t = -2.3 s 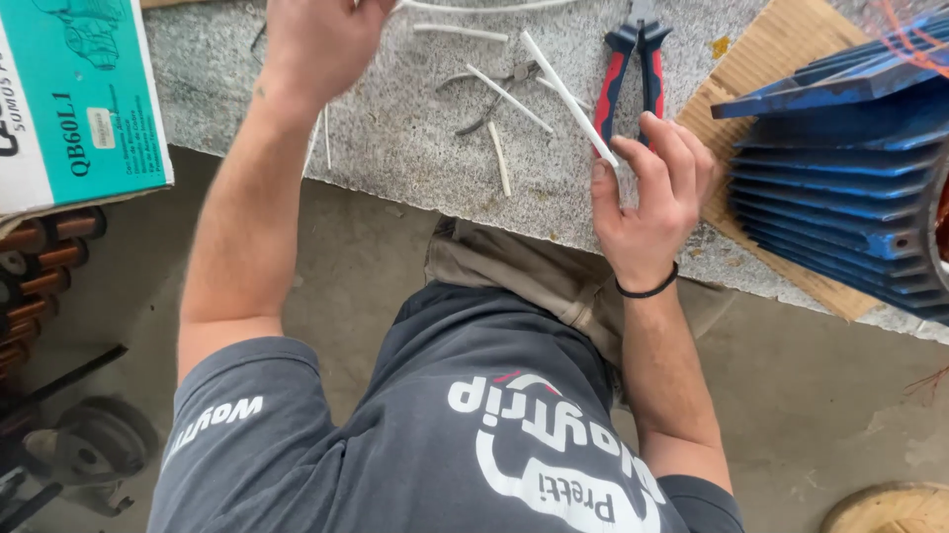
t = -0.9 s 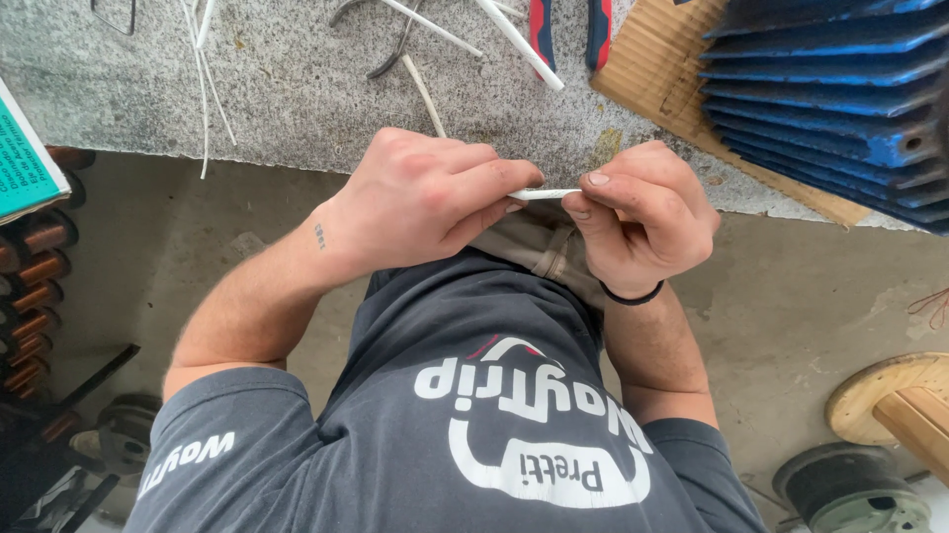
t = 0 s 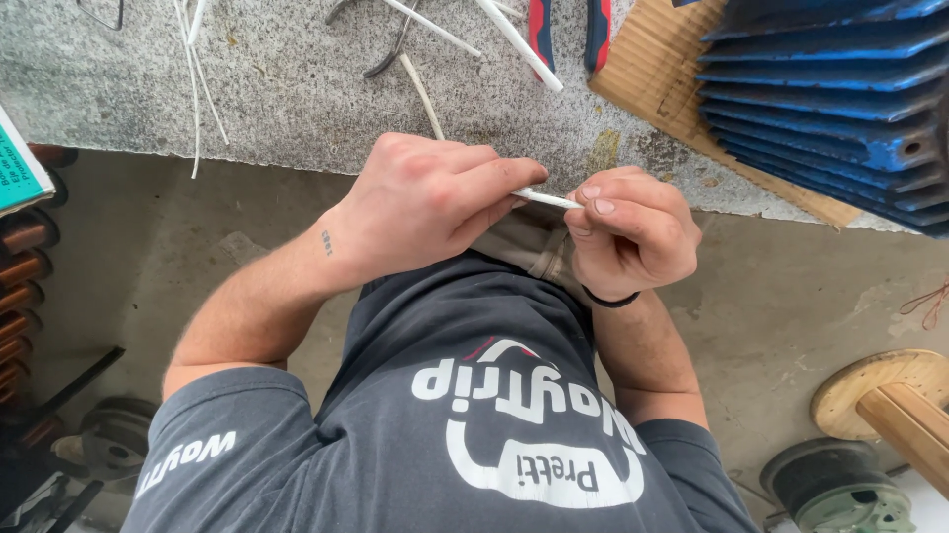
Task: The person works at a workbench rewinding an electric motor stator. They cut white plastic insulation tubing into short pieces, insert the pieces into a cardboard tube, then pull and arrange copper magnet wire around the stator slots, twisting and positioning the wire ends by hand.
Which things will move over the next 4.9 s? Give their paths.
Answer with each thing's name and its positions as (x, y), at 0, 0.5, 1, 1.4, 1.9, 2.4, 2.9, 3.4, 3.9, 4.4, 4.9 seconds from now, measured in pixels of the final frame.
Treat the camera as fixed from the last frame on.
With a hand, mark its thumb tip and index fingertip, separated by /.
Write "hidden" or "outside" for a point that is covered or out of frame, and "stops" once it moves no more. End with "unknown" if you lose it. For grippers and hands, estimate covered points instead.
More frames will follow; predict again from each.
red and blue diagonal cutters: (571, 22) (571, 22) (571, 22) (571, 22) outside (637, 161) (600, 183) (571, 181) (563, 187) stops
short white insulation sleeve: (552, 198) (543, 193) (552, 174) (485, 125) (504, 89) (525, 49) (566, 159) (578, 165) (581, 172) (580, 174) (573, 183)
stubby white tubing piece: (520, 191) (522, 190) (483, 150) (441, 124) hidden hidden hidden hidden hidden hidden hidden
left hand: (520, 201)/(533, 174) (520, 199)/(533, 176) (471, 180)/(488, 151) (411, 123)/(418, 111) (550, 190)/(587, 183) (508, 72)/(511, 41) (522, 182)/(537, 157) (528, 190)/(525, 168) (532, 200)/(521, 167) (532, 201)/(527, 166) (526, 205)/(533, 164)
right hand: (571, 212)/(603, 202) (565, 197)/(598, 190) (577, 183)/(611, 178) (522, 102)/(536, 70) outside (617, 248)/(605, 160) (592, 197)/(603, 146) (571, 195)/(586, 123) (564, 205)/(571, 136) (557, 202)/(576, 131) (560, 202)/(562, 147)

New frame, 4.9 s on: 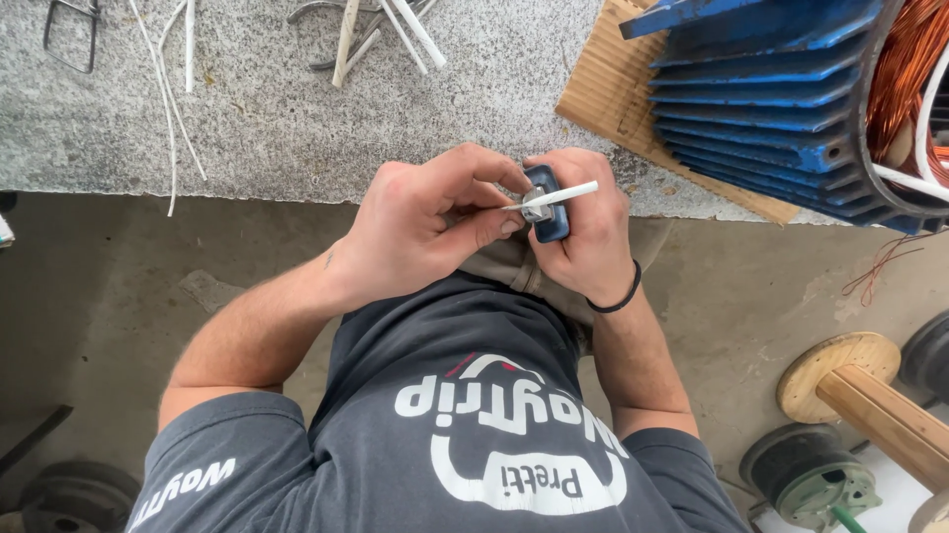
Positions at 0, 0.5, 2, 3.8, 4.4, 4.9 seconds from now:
red and blue diagonal cutters: (544, 204) (549, 211) (609, 183) outside stops
short white insulation sleeve: (555, 195) (562, 204) (528, 75) hidden hidden hidden
left hand: (510, 219)/(515, 179) (513, 222)/(524, 192) (519, 96)/(521, 74) unknown
right hand: (540, 213)/(538, 161) (531, 213)/(537, 174) (549, 180)/(596, 119) unknown

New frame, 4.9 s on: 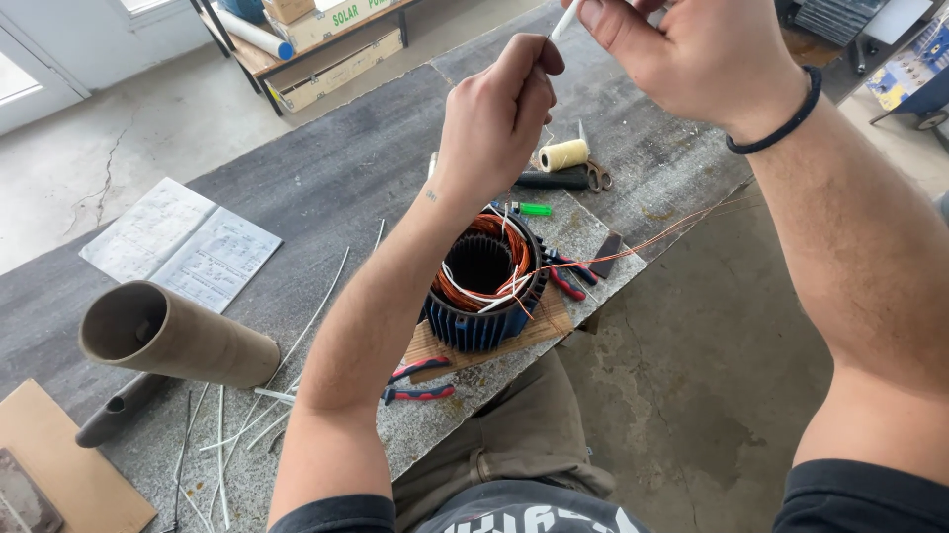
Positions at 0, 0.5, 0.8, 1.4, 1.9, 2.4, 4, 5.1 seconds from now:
short white insulation sleeve: (566, 19) (569, 27) (575, 33) (564, 98) (530, 198) hidden hidden hidden
left hand: (538, 75)/(548, 66) (550, 82)/(558, 69) (554, 85)/(562, 70) (558, 156)/(569, 135) (497, 229)/(504, 188) (525, 231)/(531, 197) (465, 249)/(451, 234) (322, 513)/(302, 489)
right hand: (599, 10)/(595, 20) (605, 17)/(620, 35) (626, 24)/(621, 45) (571, 100)/(569, 86) (532, 212)/(527, 196) (545, 221)/(543, 192) (653, 320)/(638, 329) (502, 470)/(501, 462)

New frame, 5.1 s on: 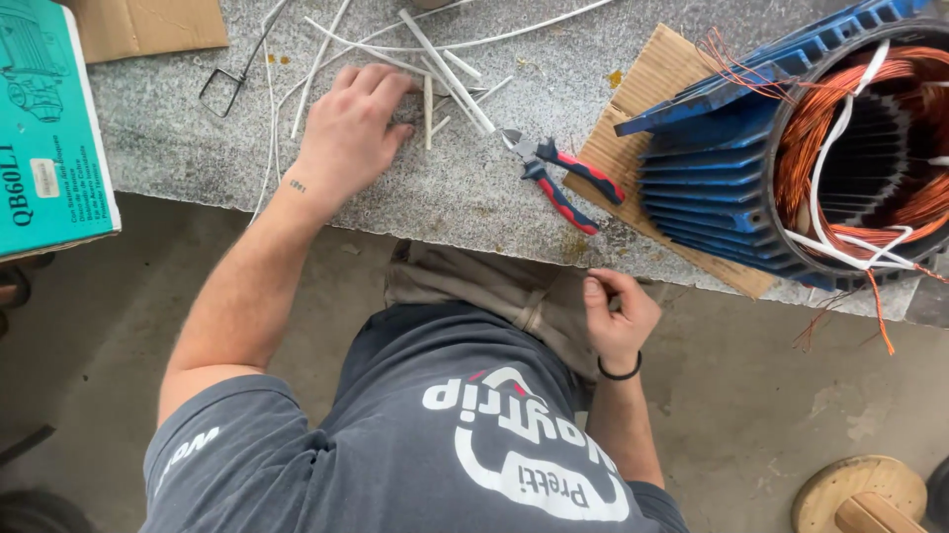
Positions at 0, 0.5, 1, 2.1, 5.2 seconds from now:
small metal nippers: hidden (372, 145) (416, 190) (599, 236) (607, 257)
stubby white tubing piece: (463, 65) (463, 65) (463, 65) (482, 64) hidden
long thick white tubing piece: (446, 71) (446, 71) (446, 71) (479, 76) hidden
cream tubing piece: (429, 113) (429, 113) (429, 113) (468, 92) hidden
left hand: (408, 132)/(408, 87) (364, 139)/(359, 133) (405, 206)/(407, 198) (466, 112)/(475, 52) unknown
right hand: (587, 281)/(593, 274) (511, 290)/(512, 281) (495, 280)/(498, 233) (587, 228)/(571, 223) (578, 245)/(567, 236)

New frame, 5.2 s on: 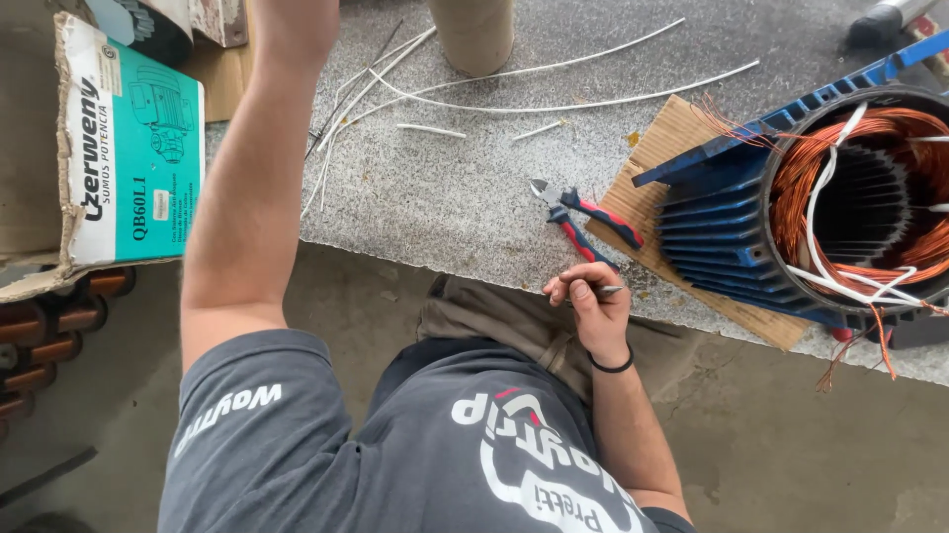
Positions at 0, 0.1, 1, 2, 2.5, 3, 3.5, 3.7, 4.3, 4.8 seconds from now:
red and blue diagonal cutters: (578, 216) (578, 216) (578, 216) (578, 216) (578, 216) (572, 217) (531, 190) (528, 183) stops
blue motor stator with copper windings: (838, 207) (838, 207) (838, 207) (838, 207) (838, 207) (838, 207) (838, 207) (832, 256) (873, 275) (874, 257)
small metal nippers: (601, 289) (599, 293) (602, 298) (589, 305) (726, 350) (931, 416) outside outside outside (916, 357)
thin white tubing piece: (430, 130) (430, 130) (562, 134) hidden hidden hidden hidden hidden hidden hidden
thin white tubing piece: (537, 130) (537, 130) (573, 131) hidden hidden hidden hidden hidden hidden hidden
right hand: (577, 283)/(568, 276) (576, 285)/(566, 280) (578, 289)/(569, 284) (567, 300)/(558, 292) (674, 380)/(630, 353) (910, 391)/(905, 407) outside outside outside (802, 351)/(858, 336)

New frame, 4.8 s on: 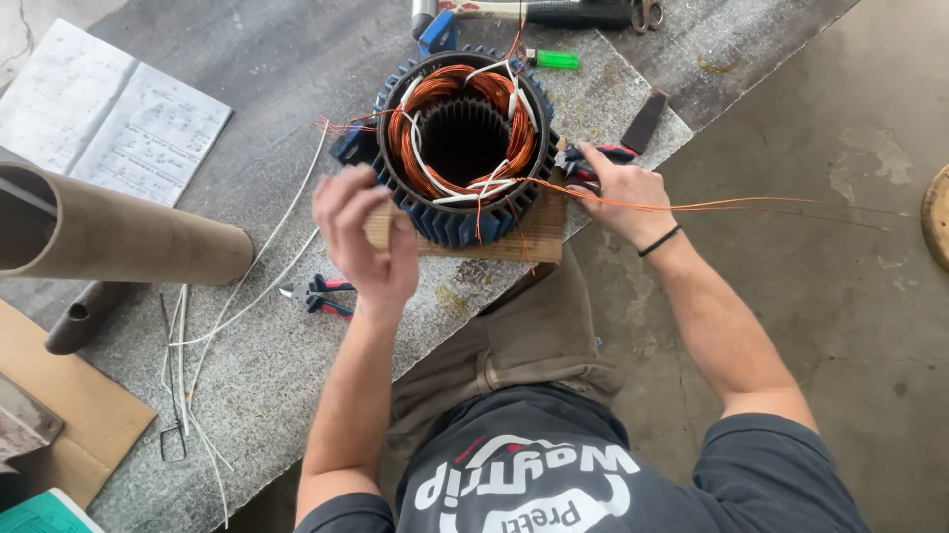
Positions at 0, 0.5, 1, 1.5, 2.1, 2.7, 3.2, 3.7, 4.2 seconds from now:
blue motor stator with copper windings: (463, 145) (463, 145) (461, 150) (462, 174) (394, 181) stops
corrugated cardboard pad: (482, 247) (482, 247) (482, 247) (492, 289) (459, 308) stops
small metal nippers: (597, 128) (597, 140) (587, 136) (587, 194) (561, 356) (518, 234) (548, 210) (577, 188) (606, 166)
red and blue combination pliers: (596, 163) (619, 125) stops
left hand: (399, 206)/(376, 183) (458, 237)/(439, 192) (481, 232)/(465, 191) (440, 251)/(431, 196) (396, 300)/(390, 293) (429, 223)/(400, 174) (463, 171)/(460, 121) (478, 215)/(495, 195) (487, 217)/(503, 196)
right hand: (573, 187)/(582, 143) (585, 147)/(589, 120) (562, 123)/(548, 112) (557, 182)/(550, 161) (556, 342)/(549, 343) (505, 262)/(532, 228) (467, 207)/(494, 196) (599, 200)/(591, 210) (581, 174)/(624, 157)

